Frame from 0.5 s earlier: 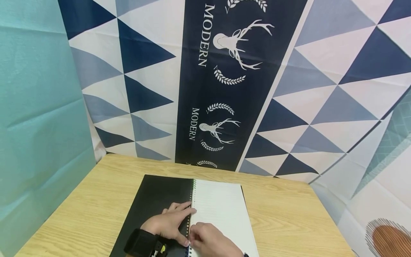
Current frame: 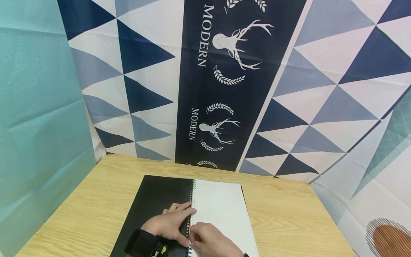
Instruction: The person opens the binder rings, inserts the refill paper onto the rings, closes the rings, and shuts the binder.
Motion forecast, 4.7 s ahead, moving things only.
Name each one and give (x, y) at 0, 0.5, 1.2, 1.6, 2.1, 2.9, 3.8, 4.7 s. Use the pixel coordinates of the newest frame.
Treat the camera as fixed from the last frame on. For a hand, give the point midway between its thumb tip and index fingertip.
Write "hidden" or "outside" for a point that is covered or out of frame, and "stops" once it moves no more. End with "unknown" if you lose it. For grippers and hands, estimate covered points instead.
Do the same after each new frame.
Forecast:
black ring binder: (187, 218) (188, 218) (188, 218) (188, 218) (188, 216) (188, 217) (190, 212) (221, 211)
left hand: (201, 228) (203, 236) (202, 236) (194, 223) (159, 205) (145, 196) (169, 185) (218, 223)
right hand: (199, 245) (198, 253) (197, 252) (194, 250) (194, 245) (189, 249) (209, 205) (249, 199)

